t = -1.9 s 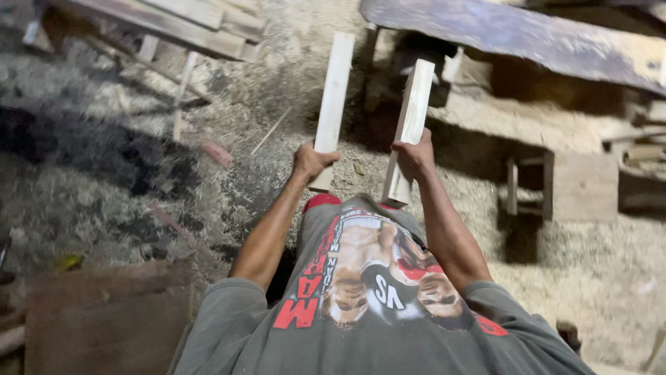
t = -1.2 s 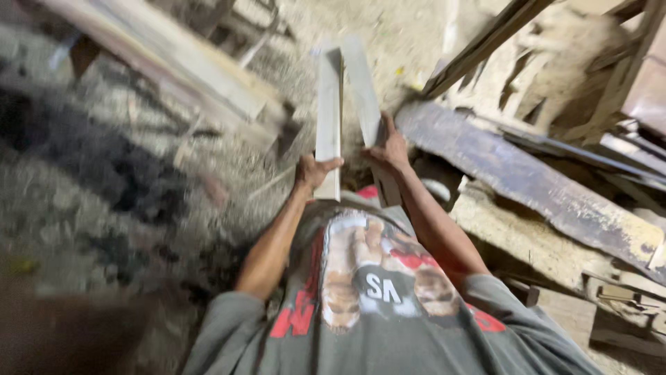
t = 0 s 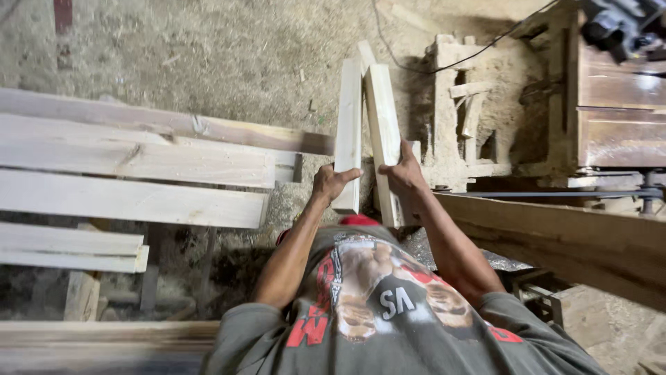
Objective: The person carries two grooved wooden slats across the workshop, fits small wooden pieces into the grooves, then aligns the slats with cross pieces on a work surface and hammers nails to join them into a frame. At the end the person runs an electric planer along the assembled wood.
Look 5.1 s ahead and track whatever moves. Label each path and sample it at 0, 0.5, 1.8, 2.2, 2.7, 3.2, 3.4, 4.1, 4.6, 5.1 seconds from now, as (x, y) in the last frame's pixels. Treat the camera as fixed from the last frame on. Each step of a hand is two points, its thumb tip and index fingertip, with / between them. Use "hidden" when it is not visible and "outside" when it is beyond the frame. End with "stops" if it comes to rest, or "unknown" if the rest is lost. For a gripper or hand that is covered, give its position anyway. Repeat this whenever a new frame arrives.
pale grooved wooden slat: (349, 135) (308, 72) outside outside outside outside outside outside outside outside
pale grooved wooden slat: (386, 144) (354, 64) outside outside outside outside outside outside outside outside
left hand: (359, 174)/(348, 179) (322, 101)/(323, 107) outside outside outside outside outside outside outside outside
right hand: (381, 169)/(398, 136) (367, 75)/(348, 58) outside outside outside outside outside outside outside outside

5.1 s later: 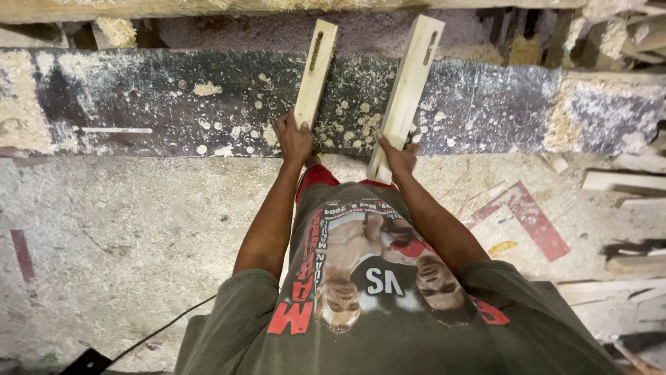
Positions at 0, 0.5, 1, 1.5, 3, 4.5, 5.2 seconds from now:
pale grooved wooden slat: (309, 94) (303, 97) (308, 97) (306, 113) (306, 113) (296, 119) (282, 102)
pale grooved wooden slat: (404, 100) (388, 98) (383, 98) (377, 93) (372, 102) stops
left hand: (316, 120)/(291, 94) (317, 123)/(286, 106) (321, 127)/(289, 108) (303, 133)/(288, 105) (304, 136)/(290, 108) (244, 130)/(287, 125) (254, 125)/(293, 120)
right hand: (374, 128)/(425, 138) (381, 142)/(415, 124) (371, 141)/(410, 129) (344, 120)/(358, 101) (357, 42)/(359, 49) (323, 160)/(327, 134) (312, 157)/(312, 120)

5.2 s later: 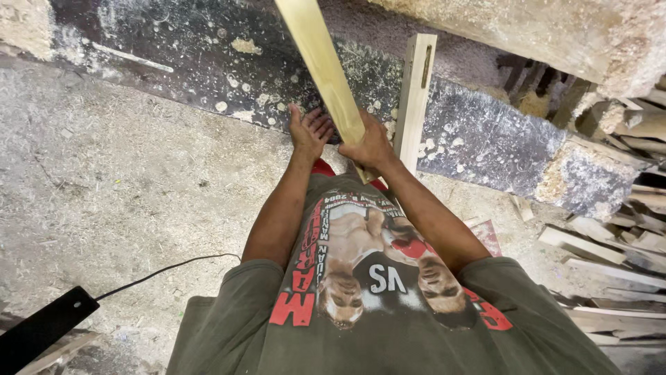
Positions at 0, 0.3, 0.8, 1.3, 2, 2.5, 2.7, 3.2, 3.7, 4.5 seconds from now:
pale grooved wooden slat: (329, 83) (328, 124) (334, 115) (335, 110) (322, 87) stops
pale grooved wooden slat: (413, 110) (413, 110) (413, 110) (410, 108) (412, 116) (423, 123) (439, 130) stops
left hand: (285, 97)/(321, 104) (295, 101)/(320, 95) (350, 111)/(320, 107) (350, 103)/(322, 97) (411, 132)/(392, 115) (424, 140)/(416, 128) (438, 153)/(424, 135) (449, 145)/(446, 143) (432, 244)/(432, 242) outside
right hand: (340, 146)/(347, 110) (342, 152)/(345, 141) (344, 125)/(351, 140) (368, 121)/(393, 102) (384, 140)/(411, 131) (394, 169)/(408, 163) (400, 173)/(421, 168) (422, 172)/(429, 181) (424, 247)/(420, 253) outside

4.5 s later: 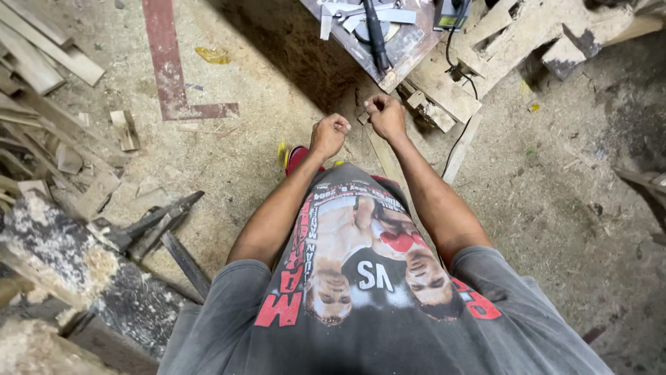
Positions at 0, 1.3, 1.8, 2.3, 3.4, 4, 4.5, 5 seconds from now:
thin metal nail: hidden hidden hidden hidden (155, 313) outside outside outside
left hand: (353, 120)/(352, 119) outside outside outside (166, 310)/(169, 306) outside (182, 374)/outside (175, 373)/outside
right hand: (360, 92)/(363, 97) outside outside outside (119, 326)/(124, 324) outside outside outside

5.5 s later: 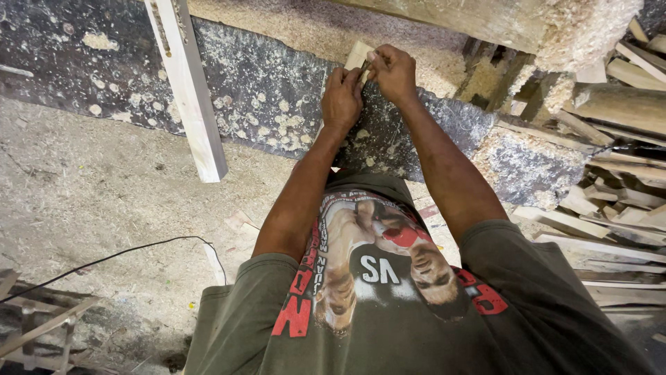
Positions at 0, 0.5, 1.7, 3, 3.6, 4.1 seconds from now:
pale grooved wooden slat: (342, 99) (343, 97) (344, 103) (343, 103) (342, 106) (332, 130)
left hand: (362, 76)/(361, 61) (365, 76)/(360, 64) (344, 61)/(344, 59) (348, 94)/(343, 89) (356, 95)/(344, 89) (325, 52)/(296, 21)
right hand: (362, 44)/(361, 53) (354, 37)/(363, 49) (349, 33)/(361, 37) (349, 93)/(359, 84) (367, 53)/(369, 68) (346, 20)/(337, 11)

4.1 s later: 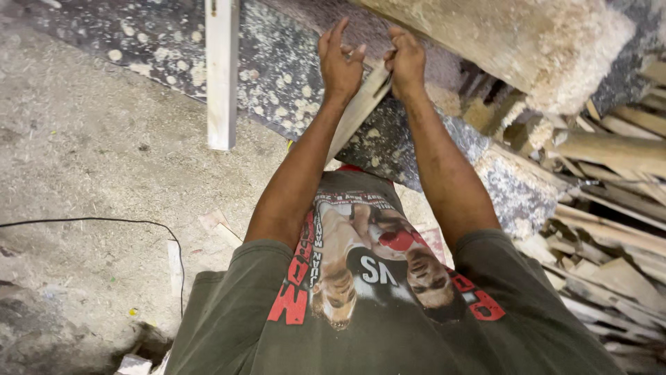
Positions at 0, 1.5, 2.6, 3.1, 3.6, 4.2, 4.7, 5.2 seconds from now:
pale grooved wooden slat: (222, 60) (240, 58) (239, 54) (240, 54) (240, 54) (243, 55) (238, 53) (209, 45)
left hand: (361, 44)/(343, 10) (250, 63)/(229, 40) (251, 64)/(225, 35) (255, 61)/(225, 32) (248, 57)/(228, 37) (256, 68)/(229, 41) (247, 53)/(230, 41) (177, 15)/(221, 1)
right hand: (393, 12)/(385, 5) (201, 10)/(202, 0) (211, 22)/(207, 4) outside/(226, 6) (210, 20)/(210, 11) (214, 1)/(215, 1) (246, 9)/(247, 10) (229, 77)/(252, 73)

